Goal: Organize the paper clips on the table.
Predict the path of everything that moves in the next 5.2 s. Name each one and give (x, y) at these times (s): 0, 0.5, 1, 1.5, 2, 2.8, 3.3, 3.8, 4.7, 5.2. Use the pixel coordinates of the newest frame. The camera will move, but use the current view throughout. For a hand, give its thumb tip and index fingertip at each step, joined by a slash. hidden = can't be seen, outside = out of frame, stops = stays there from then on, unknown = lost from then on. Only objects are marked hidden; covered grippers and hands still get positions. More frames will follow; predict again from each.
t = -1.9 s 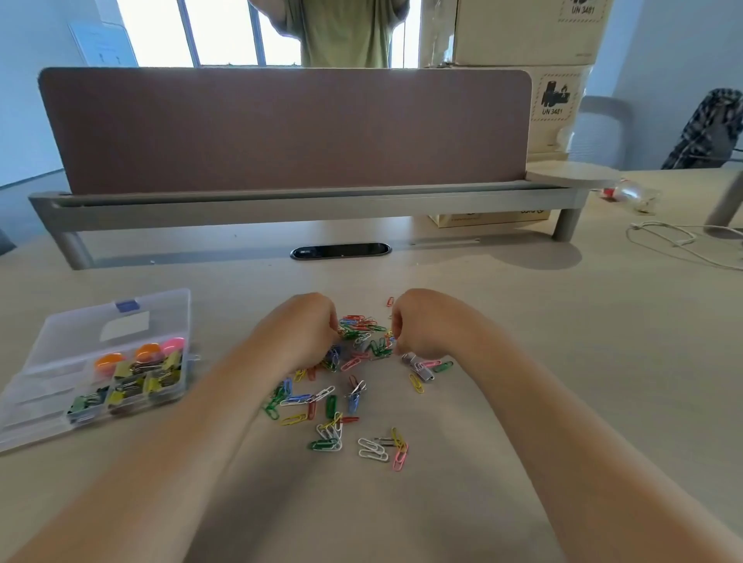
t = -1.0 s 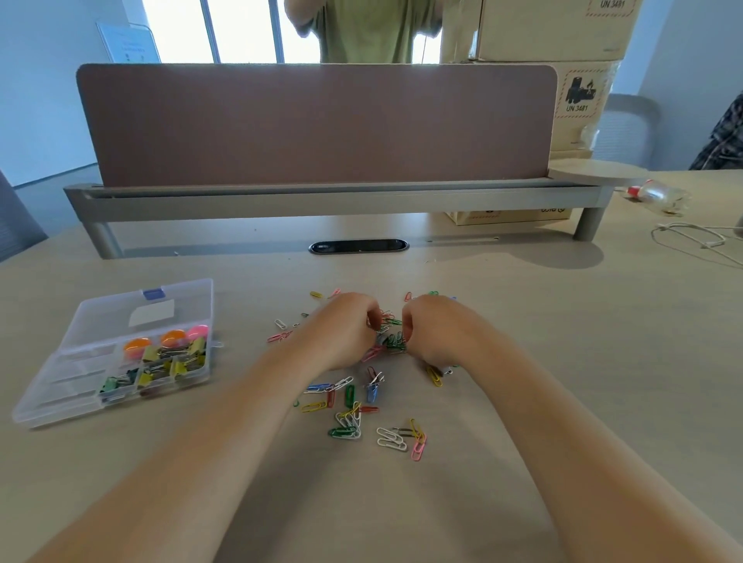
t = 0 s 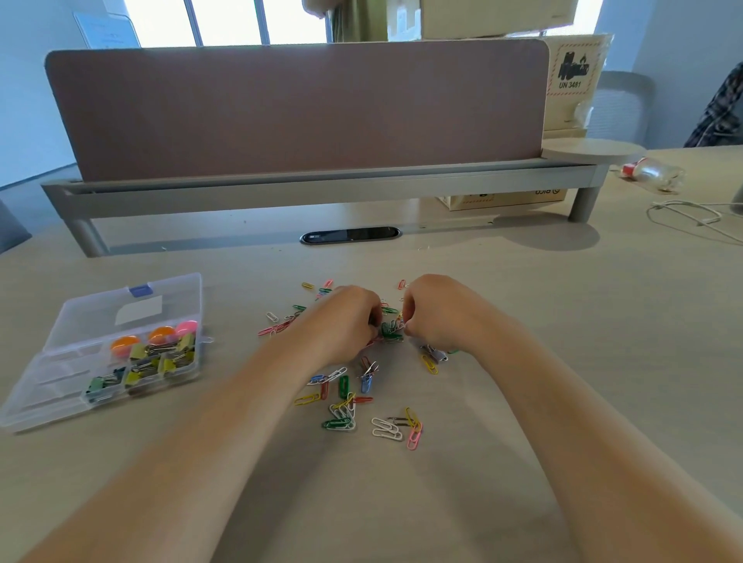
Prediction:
left hand: (369, 325)/(376, 326) (355, 309)/(362, 319) (376, 326)/(377, 324) (368, 324)/(371, 327) (365, 322)/(377, 328) (389, 320)/(409, 330) (382, 310)/(403, 321) (384, 311)/(402, 322) (417, 293)/(436, 306) (416, 290)/(428, 302)
right hand: (410, 319)/(410, 319) (423, 319)/(401, 323) (421, 316)/(413, 325) (426, 320)/(410, 327) (429, 315)/(415, 325) (425, 363)/(425, 348) (416, 323)/(430, 332) (427, 283)/(425, 289) (432, 307)/(449, 307) (438, 308)/(446, 306)

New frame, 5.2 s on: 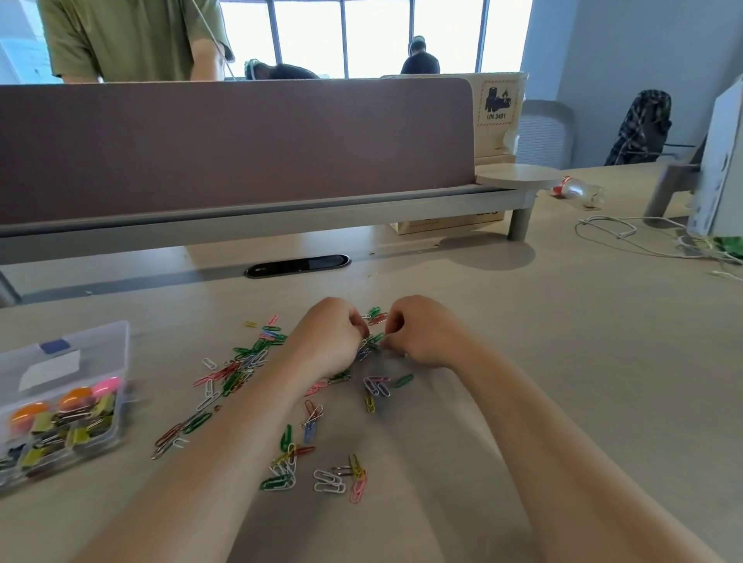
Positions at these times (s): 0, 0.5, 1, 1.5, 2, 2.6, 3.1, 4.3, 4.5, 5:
pile of colorful paper clips: (308, 395) (265, 380) (266, 380) (259, 377) (304, 403) (323, 387) (325, 392) (307, 389) stops
bunch of dark brown clips: hidden hidden hidden hidden hidden (330, 342) (327, 351) (309, 341) (272, 332) (240, 326)
bunch of dark brown clips: hidden hidden hidden hidden hidden hidden hidden (373, 343) (364, 338) (315, 330)
left hand: (358, 325)/(371, 336) (388, 345)/(391, 338) (405, 349)/(393, 350) (373, 346)/(375, 352) (381, 337)/(378, 344) (342, 334)/(341, 337) (332, 346)/(334, 352) (320, 328)/(320, 334) (276, 329)/(281, 331) (250, 323)/(251, 327)
right hand: (382, 341)/(391, 339) (420, 317)/(403, 325) (424, 336)/(424, 344) (406, 343)/(408, 354) (400, 337)/(386, 350) (362, 362)/(381, 357) (373, 336)/(381, 354) (376, 333)/(371, 338) (358, 336)/(348, 340) (303, 322)/(292, 327)

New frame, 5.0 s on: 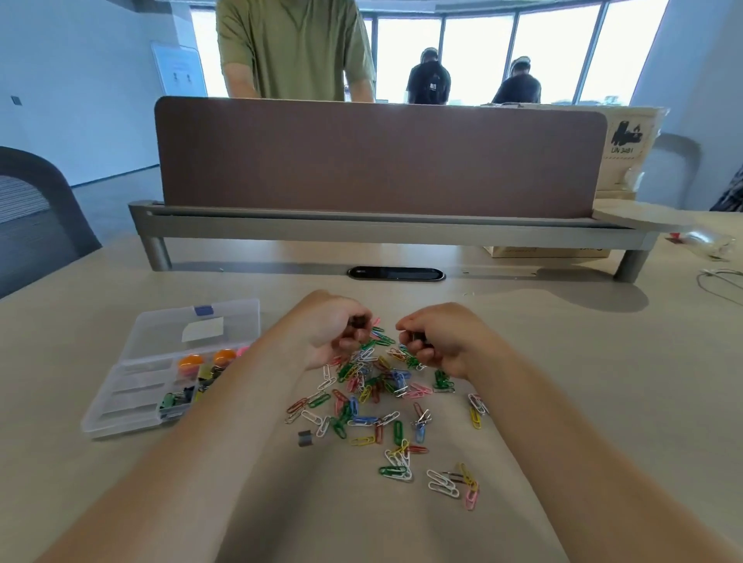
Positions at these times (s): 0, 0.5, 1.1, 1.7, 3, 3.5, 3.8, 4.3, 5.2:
pile of colorful paper clips: (377, 389) (377, 389) (371, 398) (371, 387) (374, 394) (378, 394) (383, 395) (392, 390) (391, 395)
left hand: (365, 321)/(367, 325) (328, 324)/(336, 333) (311, 418)/(302, 403) (325, 376)/(316, 387) (355, 320)/(364, 330) (361, 327)/(380, 337) (376, 337)/(395, 347) (397, 328)/(414, 340) (366, 349)/(389, 361)
right hand: (406, 328)/(396, 331) (348, 350)/(354, 349) (344, 369)/(348, 379) (370, 369)/(368, 383) (395, 360)/(392, 353) (392, 339)/(400, 344) (435, 338)/(432, 346) (472, 325)/(463, 323) (420, 363)/(419, 367)

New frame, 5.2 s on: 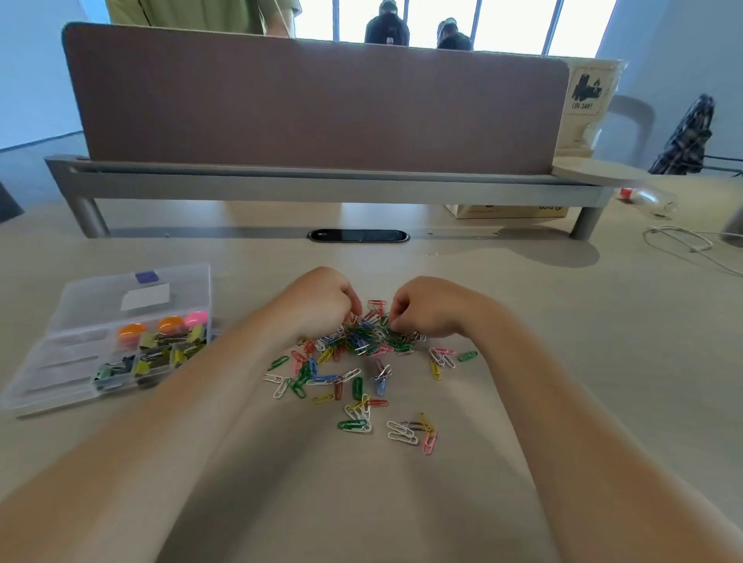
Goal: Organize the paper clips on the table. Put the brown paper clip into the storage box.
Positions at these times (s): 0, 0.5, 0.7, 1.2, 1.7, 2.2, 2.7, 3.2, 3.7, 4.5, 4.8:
pile of colorful paper clips: (362, 354) (327, 366) (328, 365) (280, 339) stops
left hand: (336, 308)/(360, 319) (282, 354)/(270, 366) (301, 367)/(295, 370) (217, 346)/(226, 343) (106, 321)/(121, 319) (119, 339)/(139, 329) (85, 310)/(100, 303) (69, 312)/(94, 309) (57, 304)/(81, 304) (57, 305)/(84, 307) (57, 306)/(83, 310)
right hand: (393, 321)/(392, 326) (360, 363)/(356, 342) (359, 364)/(359, 354) (286, 324)/(293, 336) (171, 314)/(172, 318) (167, 312)/(166, 315) (128, 322)/(122, 318) (108, 342)/(105, 332) (117, 329)/(98, 322) (108, 323)/(89, 320) (103, 338)/(85, 325)

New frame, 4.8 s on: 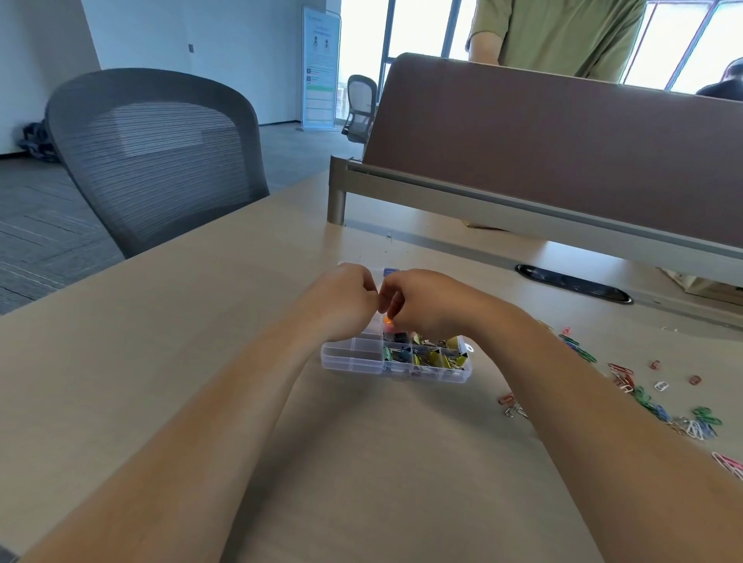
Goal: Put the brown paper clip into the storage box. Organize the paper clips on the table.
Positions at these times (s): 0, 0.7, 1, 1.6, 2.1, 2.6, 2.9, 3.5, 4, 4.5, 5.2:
pile of colorful paper clips: (639, 395) (639, 395) (639, 395) (639, 395) (607, 429) (662, 447) (694, 459) (683, 457) (660, 447) (664, 450) (670, 469)
left hand: (370, 288)/(378, 295) (377, 285)/(380, 296) (380, 290)/(385, 295) (558, 353)/(556, 353) (563, 337)/(561, 322) (589, 383)/(614, 364) (620, 401)/(637, 383) (626, 405)/(653, 388) (611, 386)/(599, 366) (601, 404)/(577, 392) (593, 438)/(564, 407)
right hand: (390, 324)/(375, 308) (393, 306)/(376, 300) (400, 303)/(384, 300) (583, 348)/(559, 349) (590, 349)/(566, 335) (665, 394)/(606, 378) (711, 398)/(658, 386) (698, 419)/(644, 407) (710, 395)/(660, 363) (696, 423)/(634, 406) (681, 446)/(709, 455)

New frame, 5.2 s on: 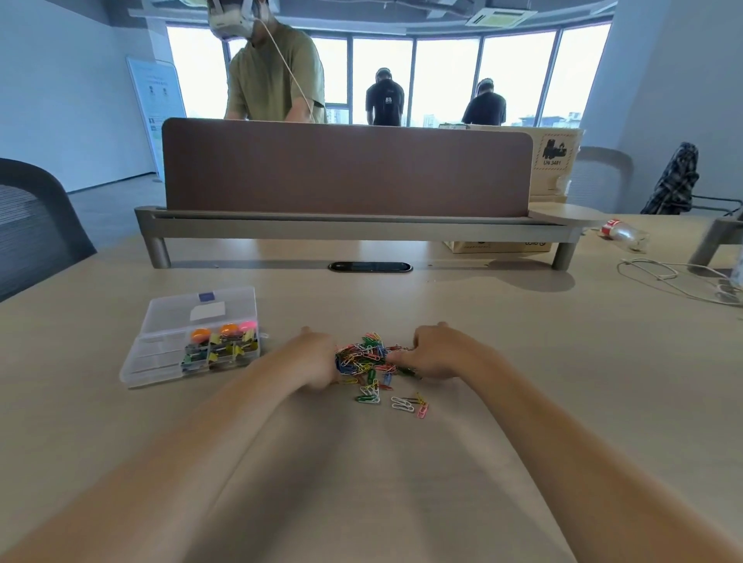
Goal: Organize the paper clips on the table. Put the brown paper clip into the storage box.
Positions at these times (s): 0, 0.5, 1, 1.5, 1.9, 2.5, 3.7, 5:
pile of colorful paper clips: (369, 364) (385, 367) (389, 370) (391, 373) (390, 373) (393, 377) (388, 365) (388, 365)
small tangle of paper clips: hidden hidden hidden (392, 341) (396, 338) (402, 339) (353, 330) (159, 353)
small tangle of paper clips: hidden hidden hidden hidden hidden (384, 337) (333, 321) (137, 349)
left hand: (340, 366)/(330, 353) (361, 360)/(363, 359) (378, 360)/(372, 332) (372, 340)/(377, 340) (379, 341)/(381, 333) (387, 341)/(392, 331) (331, 316)/(333, 315) (134, 343)/(140, 347)
right hand: (385, 350)/(419, 352) (378, 361)/(387, 348) (390, 343)/(392, 342) (398, 335)/(401, 339) (400, 329)/(403, 335) (406, 327)/(409, 333) (352, 318)/(356, 322) (156, 343)/(164, 344)

